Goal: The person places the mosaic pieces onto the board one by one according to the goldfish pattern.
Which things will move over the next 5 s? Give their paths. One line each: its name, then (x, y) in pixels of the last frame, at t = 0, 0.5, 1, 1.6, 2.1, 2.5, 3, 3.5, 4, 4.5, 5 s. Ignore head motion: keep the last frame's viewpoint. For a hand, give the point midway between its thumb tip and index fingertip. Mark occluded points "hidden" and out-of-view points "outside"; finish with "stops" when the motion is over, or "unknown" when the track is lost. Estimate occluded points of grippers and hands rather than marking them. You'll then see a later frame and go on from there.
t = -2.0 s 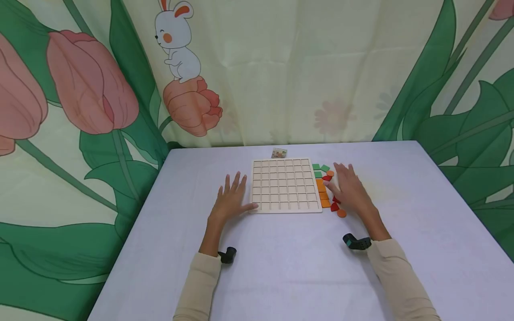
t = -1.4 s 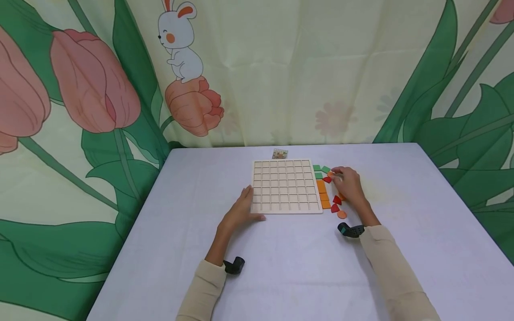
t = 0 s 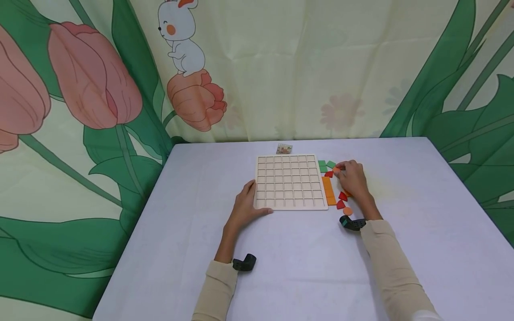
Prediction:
orange round mosaic piece: (337, 169) (338, 167) (319, 165) (289, 172) (273, 175) (267, 174) (264, 172) stops
right hand: (340, 169) (341, 166) (322, 164) (291, 171) (275, 174) (269, 173) (265, 172) stops

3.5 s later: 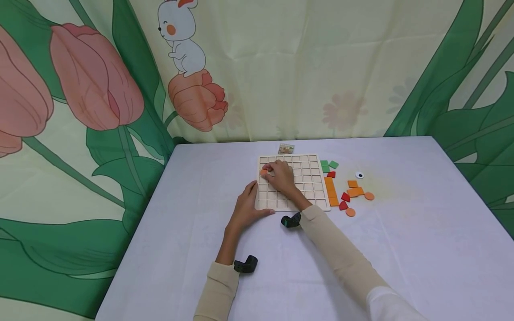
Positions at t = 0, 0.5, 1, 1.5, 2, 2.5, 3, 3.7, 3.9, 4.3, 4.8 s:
orange round mosaic piece: (350, 212) (350, 212) (350, 212) (350, 212) (350, 212) (350, 212) (350, 212) (349, 212) (346, 209) (324, 195) (303, 191)
right hand: (266, 172) (265, 172) (264, 170) (265, 172) (288, 235) (316, 221) (350, 209) (352, 211) (349, 208) (326, 196) (304, 191)

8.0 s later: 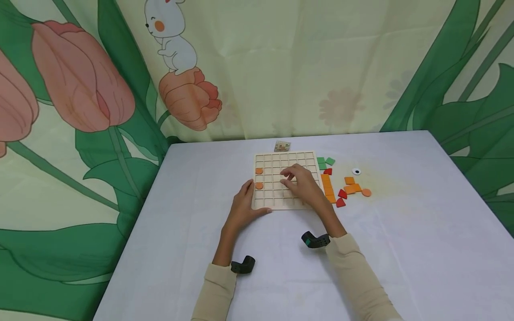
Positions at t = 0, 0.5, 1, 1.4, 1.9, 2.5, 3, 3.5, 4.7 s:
orange round mosaic piece: (366, 193) (366, 193) (366, 193) (366, 192) (366, 192) (368, 191) (368, 189) (360, 184) (282, 193)
right hand: (284, 178) (315, 180) (356, 183) (368, 188) (369, 192) (371, 192) (372, 189) (362, 184) (283, 194)

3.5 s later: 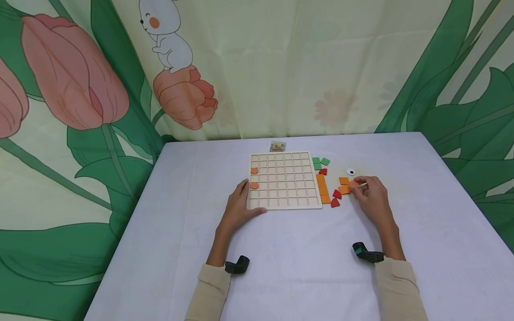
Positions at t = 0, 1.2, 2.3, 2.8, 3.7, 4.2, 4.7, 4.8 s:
orange round mosaic piece: (354, 185) (277, 193) (264, 194) stops
right hand: (356, 184) (278, 194) (265, 195) (265, 195) (265, 194) (271, 189) (297, 177) (304, 175)

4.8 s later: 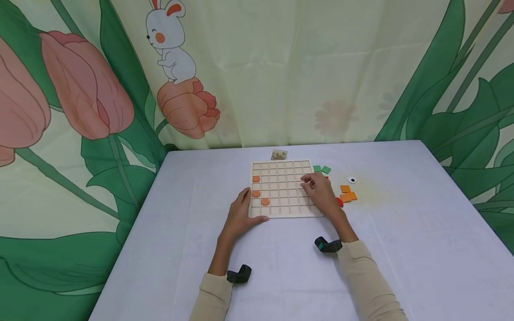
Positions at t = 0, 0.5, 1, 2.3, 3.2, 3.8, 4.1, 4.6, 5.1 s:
red quarter-circle mosaic piece: (324, 180) (324, 180) (324, 179) (296, 177) (275, 178) stops
right hand: (305, 182) (330, 176) (329, 179) (299, 177) (279, 178) (277, 177) (277, 177) stops

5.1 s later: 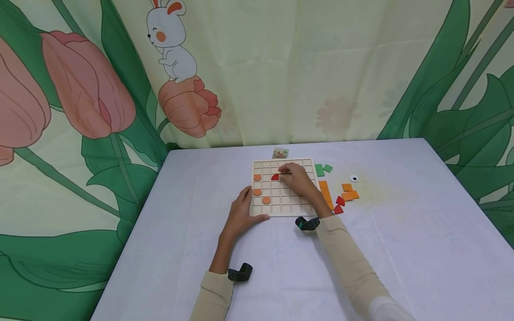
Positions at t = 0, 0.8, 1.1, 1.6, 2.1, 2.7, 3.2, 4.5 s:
orange square mosaic piece: (324, 185) (324, 185) (324, 185) (324, 184) (323, 185) (323, 182) (323, 178) (277, 185)
right hand: (282, 174) (320, 176) (326, 182) (327, 183) (327, 184) (326, 182) (328, 179) (280, 186)

